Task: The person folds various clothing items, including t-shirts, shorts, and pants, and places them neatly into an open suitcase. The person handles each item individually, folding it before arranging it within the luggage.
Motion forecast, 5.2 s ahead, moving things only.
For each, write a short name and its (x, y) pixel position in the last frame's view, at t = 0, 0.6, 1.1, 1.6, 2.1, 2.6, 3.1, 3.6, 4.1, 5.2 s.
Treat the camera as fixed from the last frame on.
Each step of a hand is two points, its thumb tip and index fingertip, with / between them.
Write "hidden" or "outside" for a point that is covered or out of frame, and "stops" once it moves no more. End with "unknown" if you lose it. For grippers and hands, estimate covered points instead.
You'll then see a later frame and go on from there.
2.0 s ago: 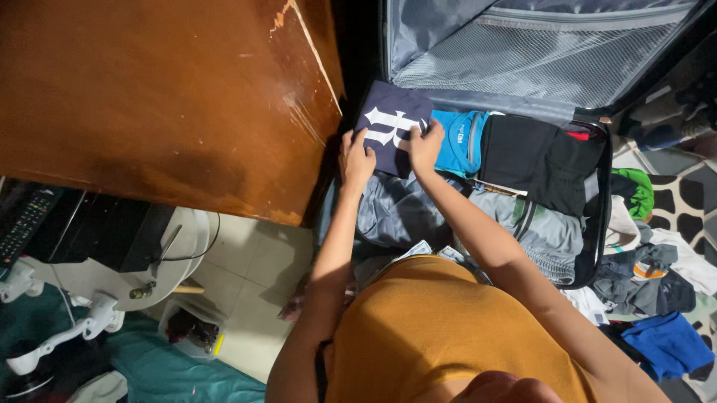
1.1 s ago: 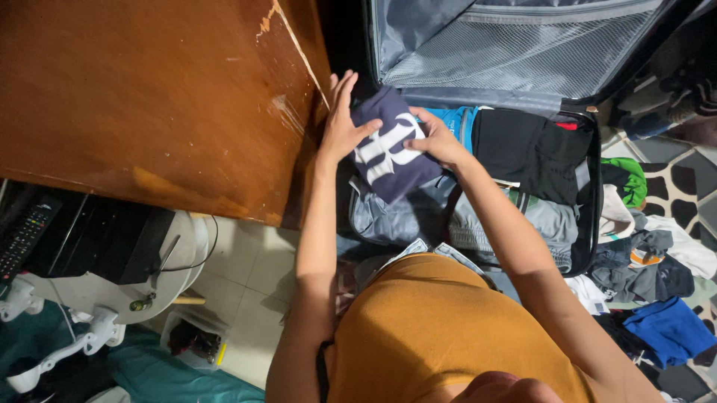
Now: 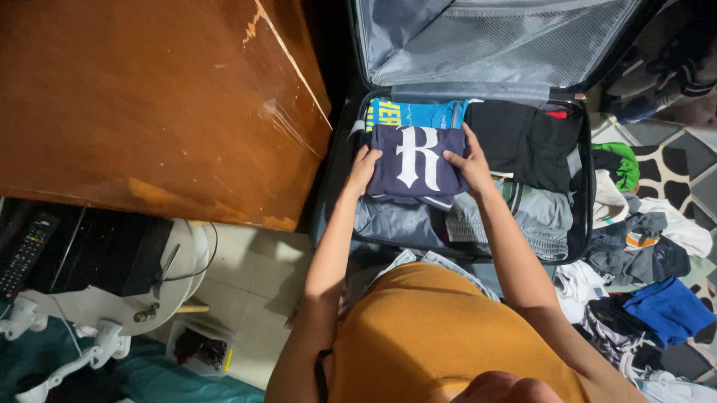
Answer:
navy t-shirt with white letter R: (417, 160) (422, 117) (421, 113) (421, 117) (411, 114) (413, 120) (427, 118) (423, 124) (423, 126) (417, 131)
left hand: (378, 152)/(380, 144) (390, 119)/(378, 102) (388, 128)/(377, 133) (390, 83)/(378, 85) (369, 84)/(365, 90) (363, 89)/(365, 91) (396, 115)/(383, 84) (390, 119)/(380, 112) (386, 129)/(378, 134) (413, 126)/(405, 102)
right hand: (444, 154)/(461, 122) (447, 130)/(457, 101) (455, 127)/(469, 114) (456, 84)/(465, 87) (456, 86)/(456, 91) (447, 98)/(451, 102) (467, 98)/(465, 98) (448, 128)/(460, 109) (454, 137)/(468, 131) (419, 128)/(429, 104)

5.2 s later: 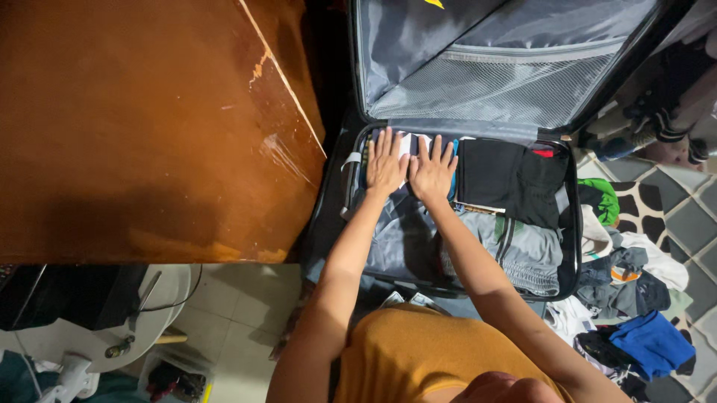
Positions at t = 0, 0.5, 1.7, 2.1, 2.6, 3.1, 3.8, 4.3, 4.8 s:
white t-shirt with red and teal stripes: (595, 233) (595, 233) (595, 233) (595, 233) (595, 233) (595, 233) (601, 234) (655, 198) (502, 207)
left hand: (406, 157)/(398, 134) (396, 158)/(385, 139) (439, 163)/(436, 142) unknown
right hand: (412, 159)/(422, 137) (415, 162)/(431, 141) (456, 169)/(468, 148) (521, 169)/(525, 151) (513, 182)/(524, 158) (495, 233)/(522, 213) (599, 232)/(608, 226) (670, 195)/(670, 182) (541, 202)/(532, 183)

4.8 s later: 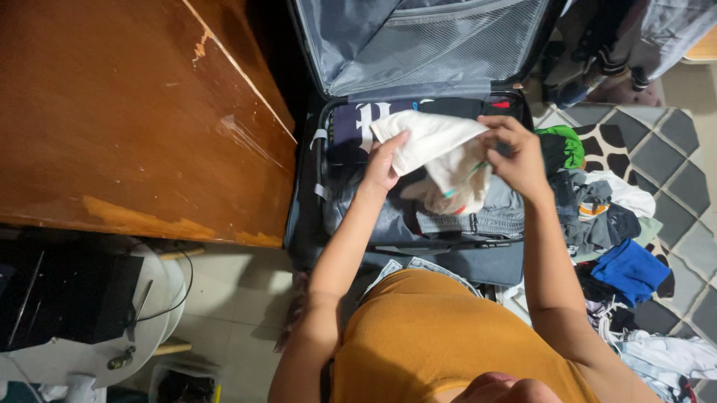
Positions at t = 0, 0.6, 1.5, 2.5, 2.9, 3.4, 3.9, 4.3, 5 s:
white t-shirt with red and teal stripes: (446, 157) (438, 169) (439, 183) (439, 170) (439, 179) (441, 182) (434, 146) (451, 47) (422, 118)
left hand: (404, 134)/(410, 125) (415, 154)/(397, 133) (410, 167)/(409, 162) (429, 174)/(436, 156) (436, 178)/(433, 172) (390, 191)/(388, 180) (305, 118)/(306, 106) (298, 49)/(307, 27) (329, 127)/(319, 104)
right hand: (491, 151)/(478, 134) (442, 128)/(444, 122) (423, 150)/(432, 132) (462, 182)/(454, 163) (467, 174)/(464, 162) (546, 135)/(554, 136) (590, 103)/(579, 84) (605, 54)/(599, 34) (524, 128)/(527, 114)

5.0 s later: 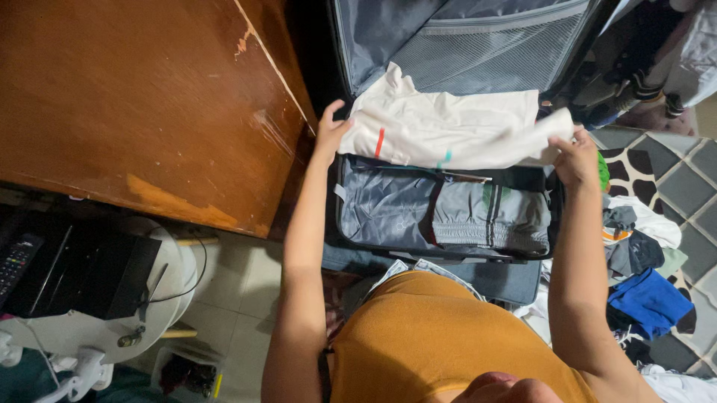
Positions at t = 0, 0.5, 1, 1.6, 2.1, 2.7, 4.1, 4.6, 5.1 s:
white t-shirt with red and teal stripes: (448, 127) (450, 123) (443, 137) (444, 134) (446, 134) (447, 135) (441, 134) (446, 131) (442, 154)
left hand: (354, 128)/(347, 105) (347, 116)/(355, 99) (335, 167)/(353, 147) (366, 133)/(358, 126) (364, 130)/(364, 119) (367, 146)/(369, 146) (355, 88)/(354, 81) (371, 78)/(367, 69) (350, 129)/(355, 130)
right hand: (549, 144)/(554, 130) (559, 138)/(558, 111) (526, 191)/(528, 158) (448, 140)/(453, 136) (399, 135)/(399, 128) (406, 160)/(398, 152) (527, 99)/(529, 87) (543, 89)/(541, 89) (551, 138)/(541, 144)

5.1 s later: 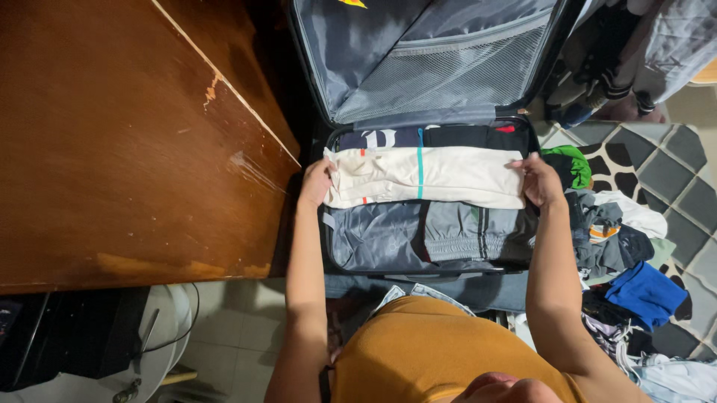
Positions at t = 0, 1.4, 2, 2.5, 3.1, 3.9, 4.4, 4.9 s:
white t-shirt with red and teal stripes: (426, 176) (424, 175) (421, 179) (430, 166) (433, 162) (451, 157) (461, 151) (426, 154)
left hand: (330, 159)/(336, 159) (347, 163)/(352, 157) (391, 173)/(388, 155) (411, 206)/(398, 171) (351, 185)/(362, 167) (367, 148)/(369, 135) (451, 162)/(450, 138) (446, 162)/(448, 138)
right hand: (531, 151)/(522, 157) (503, 169)/(506, 148) (506, 176)/(513, 148) (519, 143)/(516, 114) (530, 139)/(529, 101) (546, 150)/(543, 124) (556, 146)/(553, 117) (484, 115)/(486, 85)

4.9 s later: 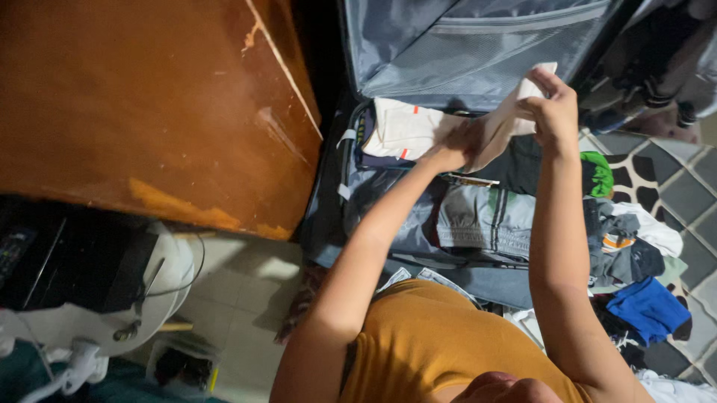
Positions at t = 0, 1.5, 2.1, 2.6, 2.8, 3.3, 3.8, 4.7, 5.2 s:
white t-shirt with red and teal stripes: (456, 137) (411, 135) (415, 136) (412, 137) (415, 138) (418, 133) (406, 109) (405, 131) (404, 131)
left hand: (473, 148)/(479, 123) (387, 117)/(396, 105) (383, 116)/(380, 101) (423, 128)/(418, 111) (395, 129)/(389, 110) (431, 123)/(420, 115) (406, 102)/(408, 69) (359, 140)/(363, 116) (385, 120)/(387, 105)
right hand: (525, 101)/(532, 70) (431, 128)/(443, 117) (440, 135)/(456, 121) (444, 140)/(454, 123) (445, 140)/(454, 125) (452, 134)/(462, 107) (441, 113)/(445, 100) (437, 142)/(445, 107) (431, 116)/(434, 98)

